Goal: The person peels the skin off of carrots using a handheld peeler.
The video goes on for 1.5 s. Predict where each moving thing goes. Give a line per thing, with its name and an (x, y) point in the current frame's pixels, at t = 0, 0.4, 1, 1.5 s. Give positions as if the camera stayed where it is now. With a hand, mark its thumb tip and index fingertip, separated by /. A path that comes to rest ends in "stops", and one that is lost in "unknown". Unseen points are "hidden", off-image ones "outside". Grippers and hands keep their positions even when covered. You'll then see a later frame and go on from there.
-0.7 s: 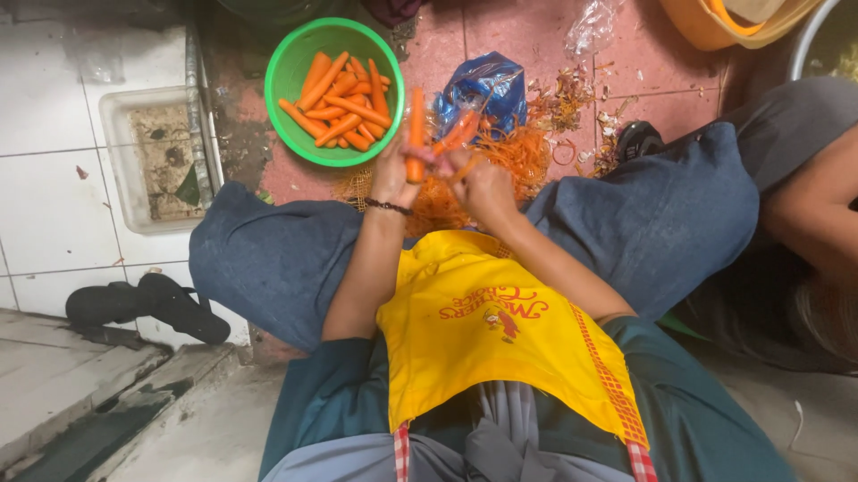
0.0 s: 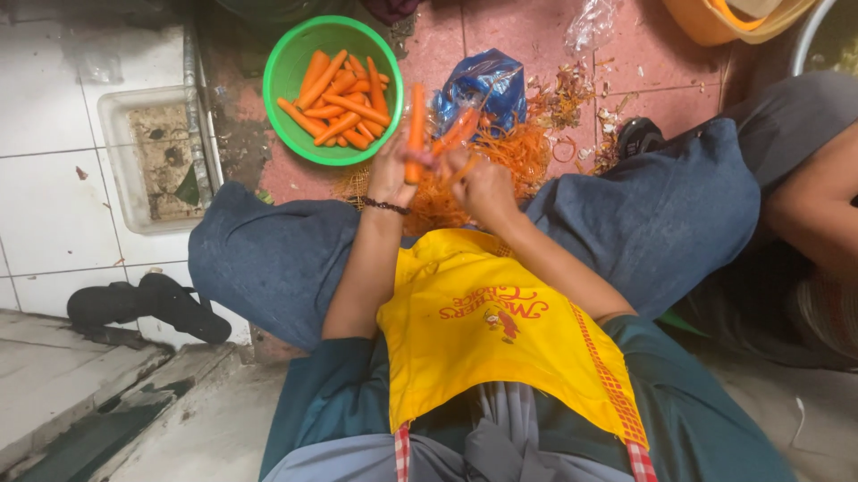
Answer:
orange carrot: (416, 135) (416, 136) (425, 139) (440, 153)
pink handheld peeler: (426, 159) (441, 133) (466, 114) (475, 100)
left hand: (401, 128)/(412, 121) (409, 130)/(424, 128) (412, 126)/(443, 121) (430, 143)/(446, 134)
right hand: (449, 177)/(450, 172) (464, 145)/(463, 134) (484, 130)/(489, 122) (489, 126)/(489, 119)

